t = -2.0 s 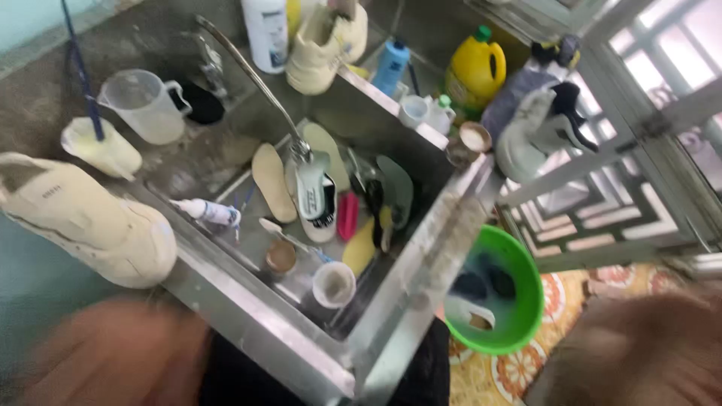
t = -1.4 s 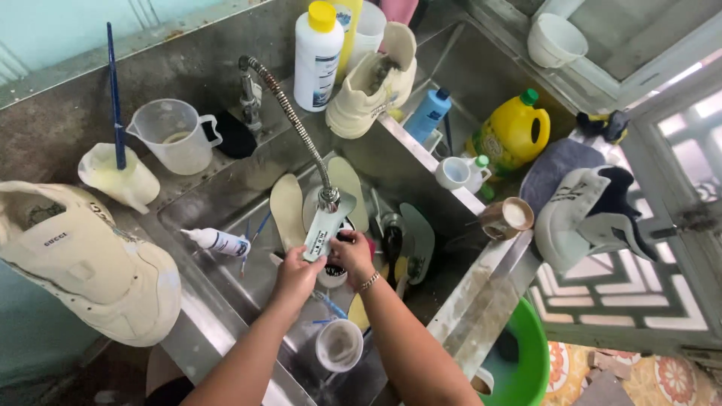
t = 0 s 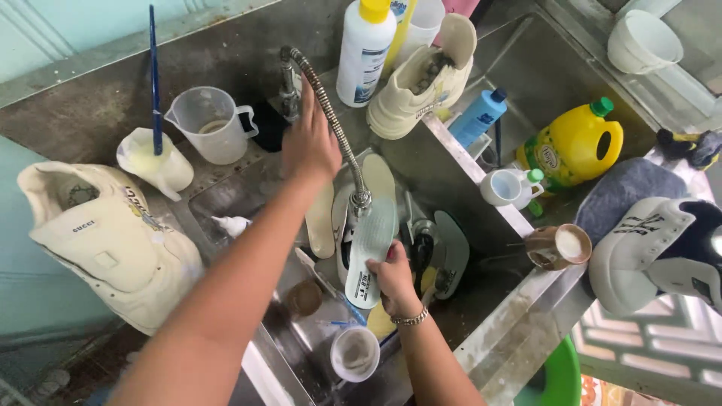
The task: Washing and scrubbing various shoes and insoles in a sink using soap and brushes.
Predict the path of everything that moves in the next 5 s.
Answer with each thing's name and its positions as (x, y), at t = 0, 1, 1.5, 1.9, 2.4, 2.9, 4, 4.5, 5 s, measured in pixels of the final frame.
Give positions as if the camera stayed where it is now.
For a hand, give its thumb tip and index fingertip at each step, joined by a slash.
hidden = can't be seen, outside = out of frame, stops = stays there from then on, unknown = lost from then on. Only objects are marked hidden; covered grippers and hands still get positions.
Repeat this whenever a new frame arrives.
pale green insole with teal underside: (370, 250) (372, 221) (364, 215) (368, 231) (403, 238) (386, 247) (386, 314) (414, 273) (434, 372)
white sneaker with black trim: (344, 231) (344, 231) (344, 231) (344, 231) (344, 231) (344, 231) (325, 257) (299, 248) (293, 325)
metal faucet lever: (291, 88) (285, 77) (285, 77) (285, 77) (275, 60) (283, 73) stops
left hand: (333, 129)/(309, 86) (365, 207)/(362, 210) (358, 189)/(363, 180) (338, 172)/(331, 142) (307, 132)/(295, 77) (343, 222)/(328, 203) (340, 232)/(301, 228) (328, 243)/(262, 210) (280, 272)/(319, 259)
right hand: (368, 259)/(376, 240) (367, 226)/(364, 235) (360, 226)/(358, 223) (364, 246)/(368, 215) (397, 231)/(412, 217) (339, 278)/(353, 263) (376, 302)/(386, 272) (437, 263)/(430, 245) (446, 387)/(430, 349)

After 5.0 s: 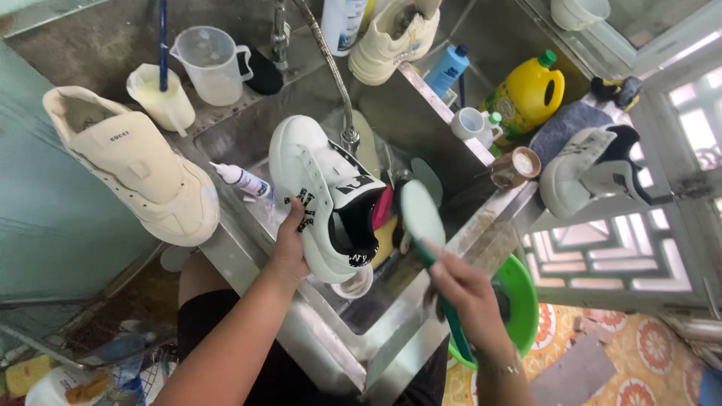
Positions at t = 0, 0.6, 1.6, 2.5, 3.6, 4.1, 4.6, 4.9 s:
pale green insole with teal underside: (430, 248) (388, 359) (370, 335) (370, 285) (375, 292) hidden hidden hidden
white sneaker with black trim: (325, 197) (346, 225) (346, 246) (348, 232) (393, 242) (415, 178) (402, 170) (387, 168)
flexible metal faucet hose: (329, 62) (329, 62) (329, 62) (329, 62) (329, 62) (329, 62) (339, 78) (354, 81)
metal faucet lever: (281, 32) (281, 32) (281, 32) (281, 32) (281, 32) (302, 33) stops
left hand: (297, 198)/(327, 193) (318, 220)/(350, 222) (311, 233)/(352, 225) (319, 218)/(352, 219) (361, 218)/(357, 219) (331, 58)/(302, 12) (353, 134)/(362, 127) (375, 143)/(377, 123)
right hand: (439, 266)/(425, 248) (362, 279)/(367, 281) (361, 301)/(354, 286) (361, 286)/(364, 234) (411, 236)/(394, 234) (402, 188)/(405, 185) (385, 191)/(385, 191) (375, 193)/(374, 184)

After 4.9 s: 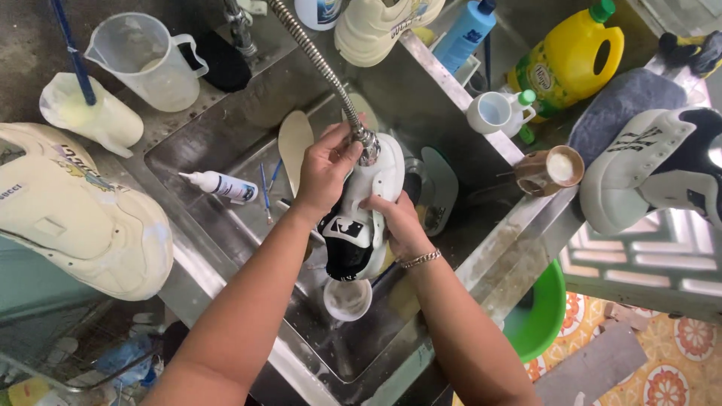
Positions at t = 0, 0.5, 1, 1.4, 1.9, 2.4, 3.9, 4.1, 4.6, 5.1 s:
white sneaker with black trim: (363, 209) (369, 176) (374, 173) (382, 164) (375, 164) (380, 158) (339, 215) (358, 255) (578, 382) (499, 341)
flexible metal faucet hose: (322, 68) (332, 85) (339, 91) (306, 78) stops
left hand: (360, 145)/(363, 116) (362, 153)/(358, 126) (375, 169)/(356, 126) (361, 167)/(352, 171) (340, 165)/(332, 162) (335, 169)/(328, 171) (316, 190)/(328, 186) (319, 182)/(329, 179) (466, 338)/(454, 255) (454, 333)/(467, 264)
right hand: (365, 202)/(365, 188) (373, 184)/(369, 168) (381, 179)/(378, 165) (381, 169)/(387, 160) (357, 179)/(360, 169) (365, 170)/(372, 164) (361, 276)/(413, 240) (399, 356)/(427, 277) outside/(545, 388) (507, 359)/(496, 347)

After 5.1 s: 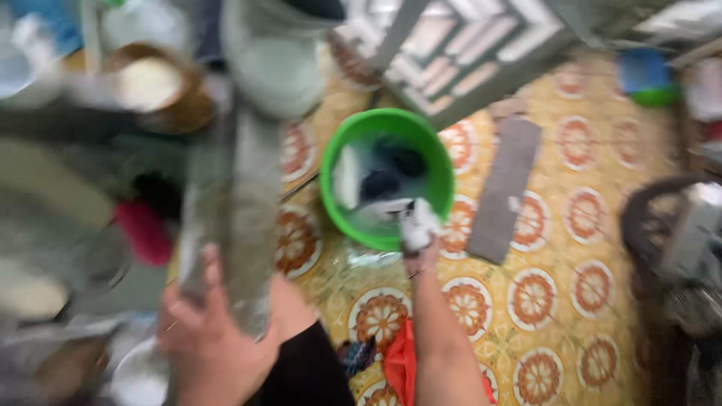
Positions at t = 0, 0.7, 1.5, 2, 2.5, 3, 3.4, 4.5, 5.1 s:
white sneaker with black trim: (419, 223) (325, 243) stops
pale green insole with black lettering: (167, 172) (167, 172) (193, 148) (69, 275) outside outside outside stops
white sneaker with black trim: (276, 56) (276, 56) (276, 56) (276, 56) (276, 56) (276, 56) (319, 12) (110, 326) (46, 247)
left hand: (272, 316)/(206, 251) (306, 304)/(229, 234) (43, 285)/(56, 275) (89, 215)/(115, 207) (60, 233)/(40, 217) (61, 246)/(61, 234) (75, 246)/(78, 238) outside/(32, 243) (48, 292)/outside
right hand: (436, 231)/(425, 226) (351, 164)/(359, 152) (221, 155)/(229, 138) (113, 221)/(103, 194) (79, 250)/(96, 238) (83, 210)/(86, 191) (358, 48)/(342, 61) (132, 348)/(31, 307) (116, 215)/(92, 180)

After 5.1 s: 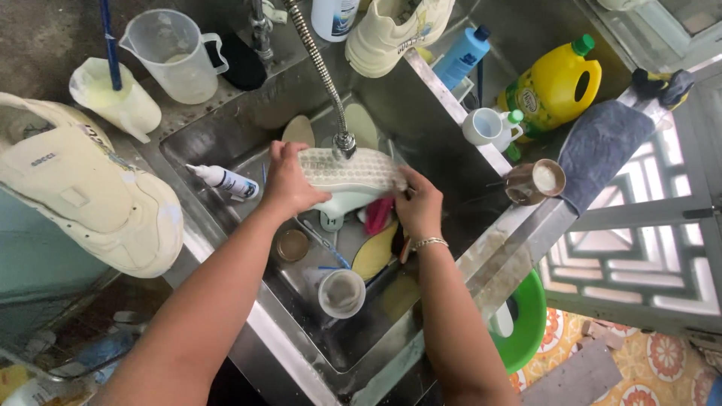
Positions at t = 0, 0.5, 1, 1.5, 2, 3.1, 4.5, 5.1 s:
white sneaker with black trim: (350, 180) (368, 164) (387, 166) (402, 199) (402, 192) stops
cream Gucci sneaker: (88, 186) (88, 186) (88, 186) (88, 186) (88, 186) (107, 224) (334, 363) (338, 352)
blue and white toothbrush: (331, 249) (331, 249) (331, 249) (331, 249) (331, 249) (333, 223) (392, 380) (391, 381)
left hand: (328, 201)/(304, 149) (333, 189)/(315, 140) (309, 85)/(310, 66) (285, 89)/(278, 43) (189, 237)/(120, 206) (203, 293)/(98, 226) outside/(345, 367) outside/(350, 364)
right hand: (390, 194)/(399, 170) (403, 161)/(392, 164) (409, 153)/(427, 157) (404, 172)/(435, 173) (346, 214)/(354, 206) (339, 247)/(338, 237) (393, 404)/(403, 405) (397, 397)/(405, 399)

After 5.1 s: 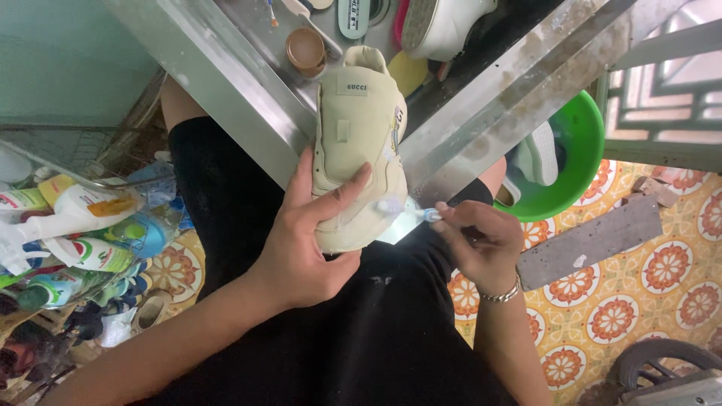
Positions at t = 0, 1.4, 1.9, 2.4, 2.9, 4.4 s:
cream Gucci sneaker: (359, 150) (373, 143) (367, 145) (313, 138) (292, 29) (382, 56)
blue and white toothbrush: (420, 212) (411, 221) (453, 169) (494, 100) (466, 110) hidden
left hand: (351, 245)/(373, 173) (350, 243)/(374, 171) (333, 238)/(346, 157) (203, 244)/(259, 138) (276, 96)/(296, 53) (355, 63)/(366, 54)
right hand: (426, 226)/(436, 227) (428, 229)/(438, 227) (451, 198)/(455, 191) (457, 128)/(454, 117) (405, 128)/(426, 112) outside

